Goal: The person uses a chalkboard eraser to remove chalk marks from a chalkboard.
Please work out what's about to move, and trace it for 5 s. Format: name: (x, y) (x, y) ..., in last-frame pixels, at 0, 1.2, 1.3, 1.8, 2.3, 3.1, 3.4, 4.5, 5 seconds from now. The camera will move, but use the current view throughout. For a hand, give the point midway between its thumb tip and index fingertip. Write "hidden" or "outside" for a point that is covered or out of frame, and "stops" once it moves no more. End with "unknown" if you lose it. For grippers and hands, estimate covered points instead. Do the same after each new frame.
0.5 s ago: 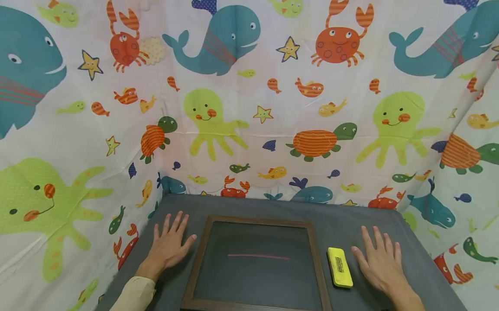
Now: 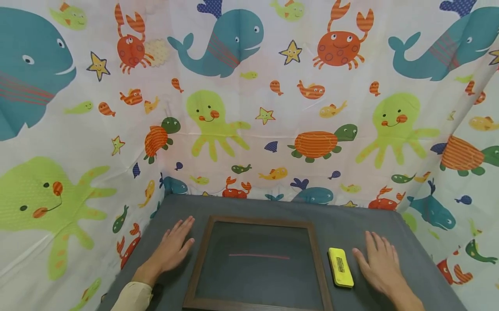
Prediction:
yellow chalkboard eraser: (341, 267) (338, 265) (339, 265) (338, 253) (301, 255) (272, 253) (248, 251) (229, 250) (267, 252)
left hand: (197, 228) (207, 250) (208, 250) unknown
right hand: (359, 237) (336, 258) (338, 259) (338, 248) (304, 249) (272, 254) (250, 251) (233, 244) (271, 246)

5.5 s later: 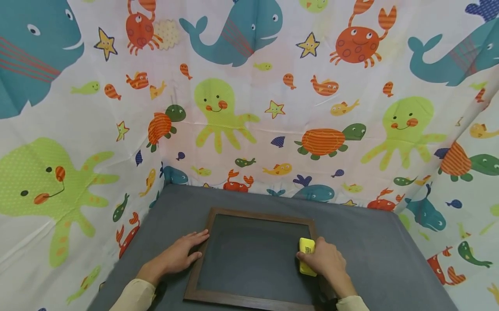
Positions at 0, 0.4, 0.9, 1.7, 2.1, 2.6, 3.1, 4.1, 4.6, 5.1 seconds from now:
yellow chalkboard eraser: (308, 256) (307, 257) (285, 250) (232, 235) (224, 241) (231, 258) (249, 267) (331, 222) (347, 258) (342, 270)
right hand: (307, 250) (308, 250) (287, 246) (234, 237) (225, 239) (230, 256) (250, 262) (327, 216) (346, 252) (342, 266)

